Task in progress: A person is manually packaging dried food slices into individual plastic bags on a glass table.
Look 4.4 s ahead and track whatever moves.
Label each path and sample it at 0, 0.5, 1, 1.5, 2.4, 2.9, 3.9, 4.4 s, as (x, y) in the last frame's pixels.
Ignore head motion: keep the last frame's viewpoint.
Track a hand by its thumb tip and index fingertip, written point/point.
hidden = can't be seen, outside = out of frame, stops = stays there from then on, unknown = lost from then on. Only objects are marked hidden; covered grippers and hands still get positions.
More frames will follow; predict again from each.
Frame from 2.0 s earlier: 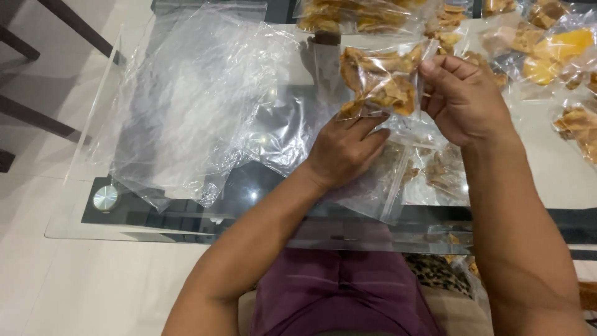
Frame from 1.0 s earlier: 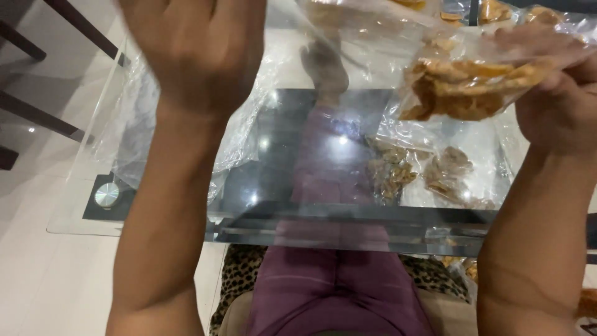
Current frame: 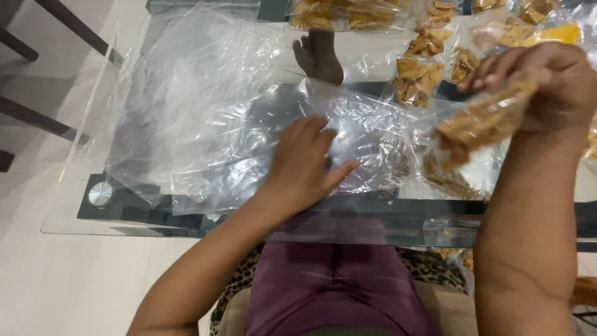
large clear plastic bag: (298, 149) (317, 145) (321, 121) (326, 142) (313, 135) (292, 139) (348, 134) (342, 147)
small packet of dried slices: (485, 119) (479, 84) (510, 44) (506, 44) (429, 94) (377, 113) (271, 160) (245, 178)
left hand: (358, 165)/(337, 139) (341, 135)/(338, 126) (333, 97)/(336, 99) (375, 161)/(361, 132) (355, 116)/(359, 113) (361, 123)/(367, 103) (413, 162)/(421, 134) (424, 182)/(434, 159)
right hand: (531, 85)/(515, 86) (537, 49)/(519, 50) (560, 25)/(546, 39) (532, 24)/(522, 33) (455, 67)/(461, 77) (400, 101)/(399, 89) (307, 146)/(301, 143) (272, 156)/(270, 157)

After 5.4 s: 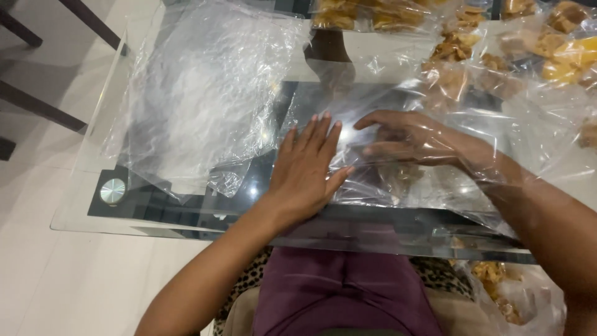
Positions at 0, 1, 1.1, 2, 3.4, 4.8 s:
large clear plastic bag: (420, 145) (421, 118) (420, 117) (418, 139) stops
small packet of dried slices: hidden (302, 131) (303, 132) (327, 160) stops
small packet of long dried slices: hidden (586, 124) outside (506, 57) (385, 74) (381, 93)
left hand: (353, 172)/(338, 127) (399, 106)/(372, 59) (404, 105)/(384, 61) (378, 91)/(392, 76) (366, 89)/(372, 55) (368, 87)/(376, 74)
right hand: (362, 155)/(354, 130) (555, 139)/(566, 138) (558, 130)/(566, 122) (468, 94)/(458, 79) (426, 77)/(393, 72) (412, 85)/(413, 86)

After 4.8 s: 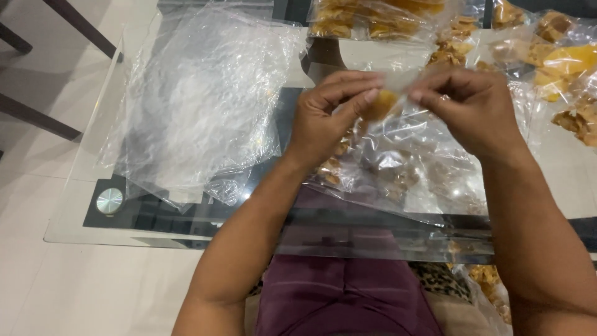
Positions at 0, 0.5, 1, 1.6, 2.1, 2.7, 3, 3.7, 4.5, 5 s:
small packet of long dried slices: (382, 103) (388, 105) (382, 146) (382, 156) stops
left hand: (370, 97)/(378, 85) (373, 96)/(377, 81) (384, 105)/(382, 93) (386, 107)/(389, 97) (384, 108)/(388, 95) (385, 115)/(390, 100) (381, 114)/(389, 103) (376, 105)/(384, 80) (364, 101)/(380, 98) (390, 121)/(391, 107)
right hand: (412, 95)/(413, 96) (422, 95)/(424, 92) (407, 99)/(407, 93) (407, 109)/(405, 97) (404, 114)/(401, 101) (405, 116)/(403, 99) (414, 113)/(409, 101) (413, 105)/(410, 81) (421, 103)/(412, 100) (420, 102)/(415, 80)

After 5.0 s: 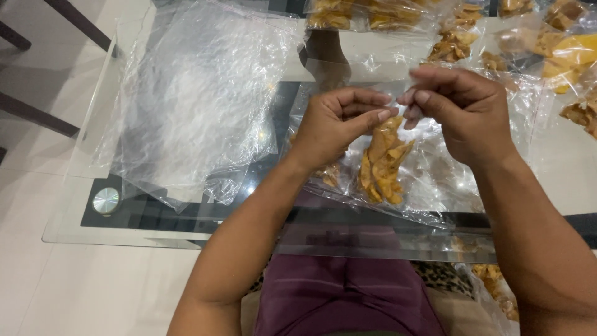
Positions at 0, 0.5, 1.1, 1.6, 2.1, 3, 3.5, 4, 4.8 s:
large clear plastic bag: (418, 145) (418, 145) (418, 145) (418, 145) (416, 148) (420, 144) (430, 153) (426, 159) (422, 150)
small packet of long dried slices: (382, 156) (383, 156) (386, 147) (366, 74) (399, 60) hidden hidden (550, 166) (399, 124)
left hand: (388, 117)/(389, 103) (385, 117)/(388, 105) (386, 116)/(383, 107) (390, 109)/(395, 98) (421, 136)/(432, 132) (400, 149)/(398, 146) (405, 144)/(407, 138) (413, 151)/(417, 135) (456, 190)/(475, 180)
right hand: (420, 96)/(414, 74) (406, 116)/(403, 104) (405, 104)/(399, 108) (422, 94)/(407, 109) (439, 69)/(433, 84) unknown

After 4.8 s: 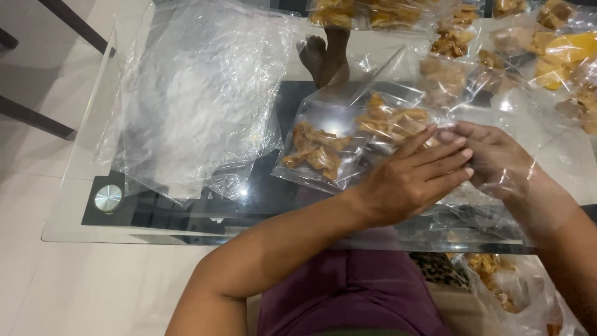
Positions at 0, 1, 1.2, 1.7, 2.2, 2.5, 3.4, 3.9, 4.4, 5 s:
large clear plastic bag: (420, 145) (408, 137) (405, 138) (401, 143) (407, 144) (408, 146) (413, 136) (411, 146) (399, 158) (397, 167)
small packet of dried slices: (317, 149) (317, 149) (317, 149) (317, 149) (317, 149) (317, 149) (317, 149) (317, 149) (299, 162) (322, 154)
small packet of long dried slices: (396, 119) (343, 123) (329, 131) (305, 133) (301, 136) (303, 131) (303, 131) (303, 131) (308, 121) (333, 114)
small packet of dried slices: (443, 79) (443, 79) (443, 79) (443, 79) (443, 79) (443, 79) (443, 79) (443, 79) (443, 79) (466, 68)
left hand: (454, 182)/(471, 171) (459, 181)/(479, 164) (458, 180)/(478, 163) (407, 120)/(393, 77) (401, 134)/(375, 92) (399, 132)/(376, 91) (394, 136)/(380, 97) (375, 135)/(365, 125) (367, 147)/(352, 138) (376, 170)/(356, 133)
right hand: (453, 137)/(441, 135) (431, 101)/(388, 109) (377, 120)/(363, 114) (370, 129)/(358, 119) (368, 127)/(358, 125) (408, 142)/(387, 126) (554, 48)/(555, 21) (503, 50)/(485, 69) (457, 116)/(486, 136) (495, 82)/(498, 83)

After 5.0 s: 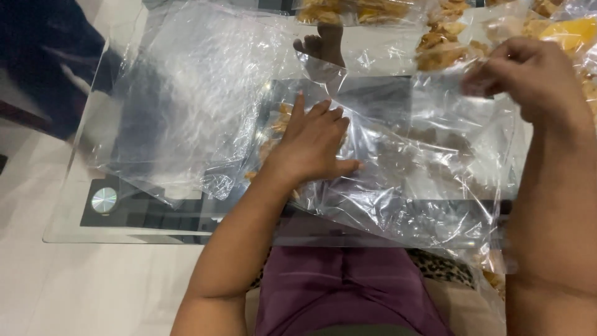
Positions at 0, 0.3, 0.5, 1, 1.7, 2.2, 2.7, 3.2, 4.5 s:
large clear plastic bag: (382, 163) (383, 153) (388, 134) (395, 124) stops
small packet of dried slices: (446, 61) (542, 19) (556, 7) (472, 41) (397, 118) (411, 125) (388, 139) (371, 110) (382, 139)
left hand: (362, 166)/(343, 129) (365, 160)/(343, 110) (367, 145)/(340, 101) (391, 136)/(362, 59) (388, 129)/(389, 94) (369, 102)/(373, 77) (378, 110)/(377, 87) (342, 73)/(346, 69) (371, 89)/(372, 96)
right hand: (481, 73)/(484, 74) (576, 29)/(574, 16) (591, 36)/(586, 18) (509, 52)/(486, 25) (426, 82)/(422, 69) (433, 60)/(421, 55) (396, 86)/(389, 76) (368, 139)/(364, 111) (388, 85)/(390, 73)

